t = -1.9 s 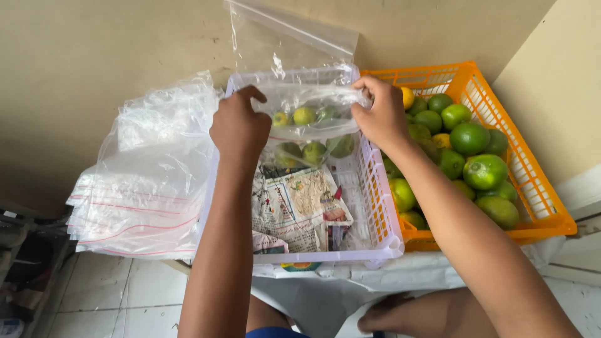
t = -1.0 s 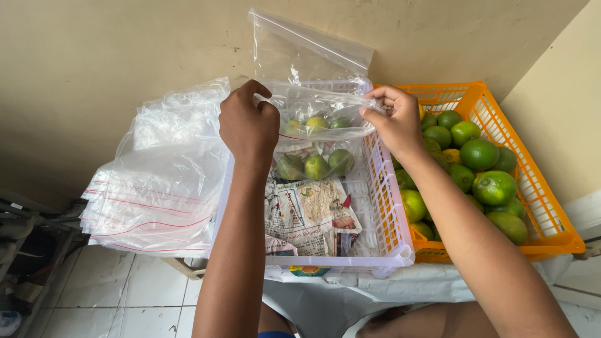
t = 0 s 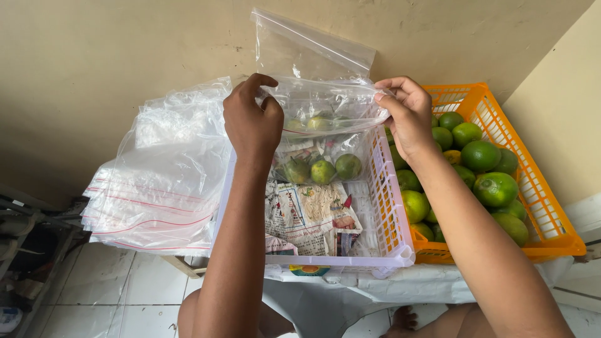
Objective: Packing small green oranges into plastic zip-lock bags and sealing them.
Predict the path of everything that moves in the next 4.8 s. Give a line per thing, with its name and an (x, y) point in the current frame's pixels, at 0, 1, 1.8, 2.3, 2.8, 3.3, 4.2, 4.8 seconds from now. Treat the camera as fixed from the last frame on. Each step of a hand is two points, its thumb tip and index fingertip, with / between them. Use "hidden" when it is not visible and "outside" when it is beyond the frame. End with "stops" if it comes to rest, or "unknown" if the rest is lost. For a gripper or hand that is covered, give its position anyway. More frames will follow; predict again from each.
clear red-striped zip-lock bag of green oranges: (324, 136) (325, 130) (331, 129) (335, 126) (326, 125) (332, 118) (331, 118) (341, 140)
left hand: (265, 105)/(276, 86) (272, 105)/(272, 57) (267, 82)/(273, 76) (259, 65)/(244, 48) (253, 78)/(268, 80) (237, 69)/(252, 63) (237, 65)/(248, 69) (340, 105)/(347, 62)
right hand: (376, 94)/(378, 86) (407, 78)/(405, 68) (409, 91)/(402, 92) (436, 90)/(435, 89) (400, 80)/(402, 84) (456, 58)/(451, 69) (426, 69)/(429, 68) (391, 82)/(393, 82)

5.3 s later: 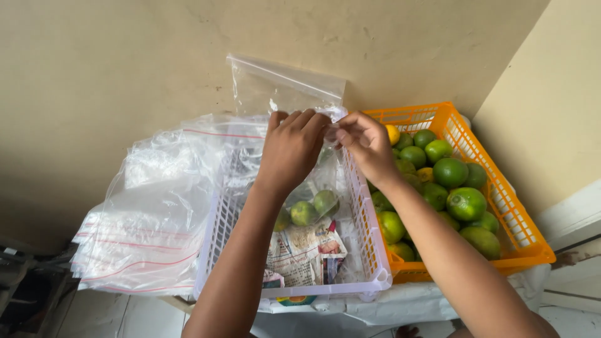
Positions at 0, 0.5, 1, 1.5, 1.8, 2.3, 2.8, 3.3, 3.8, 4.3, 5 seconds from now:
clear red-striped zip-lock bag of green oranges: (315, 177) (308, 182) (303, 186) (302, 187) (299, 190) stops
left hand: (326, 128)/(324, 126) (322, 138)/(322, 138) (319, 139)/(318, 139) (322, 142)/(320, 142) (323, 142)/(320, 142) (323, 144)/(322, 145) (328, 145)/(326, 145) (322, 143)/(320, 143) (322, 146)/(318, 145) (321, 149)/(319, 149) (321, 151)/(319, 149)
right hand: (333, 130)/(333, 129) (329, 167)/(313, 132) (335, 137)/(338, 134) (331, 140)/(334, 136) (333, 139)/(334, 139) (333, 141)/(335, 139) (336, 143)/(338, 142) (339, 137)/(341, 138) (331, 144)/(334, 139) (333, 146)/(333, 143) (334, 148)/(333, 146)

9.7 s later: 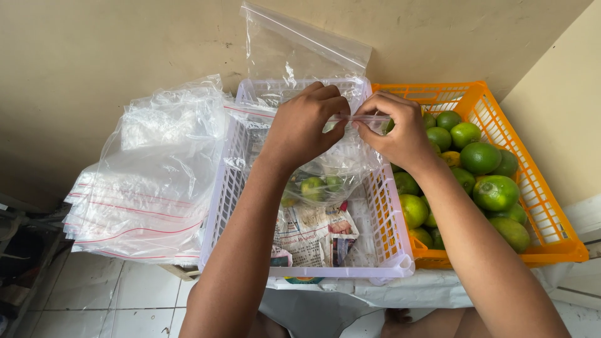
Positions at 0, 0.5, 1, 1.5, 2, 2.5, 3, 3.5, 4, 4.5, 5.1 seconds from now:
left hand: (345, 121)/(343, 119) (343, 124)/(343, 123) (339, 124)/(341, 121) (346, 130)/(340, 130) (342, 132)/(336, 134) (343, 131)/(338, 133) (341, 128)/(336, 130) (335, 126)/(335, 126) (338, 129)/(335, 130) (342, 136)/(337, 136) (335, 127)/(331, 128)
right hand: (356, 120)/(355, 118) (353, 124)/(353, 122) (353, 123)/(355, 121) (349, 131)/(352, 129) (348, 132)/(352, 131) (348, 131)/(354, 130) (351, 128)/(356, 130) (357, 128)/(357, 129) (353, 128)/(355, 130) (349, 134)/(349, 132) (353, 129)/(353, 129)

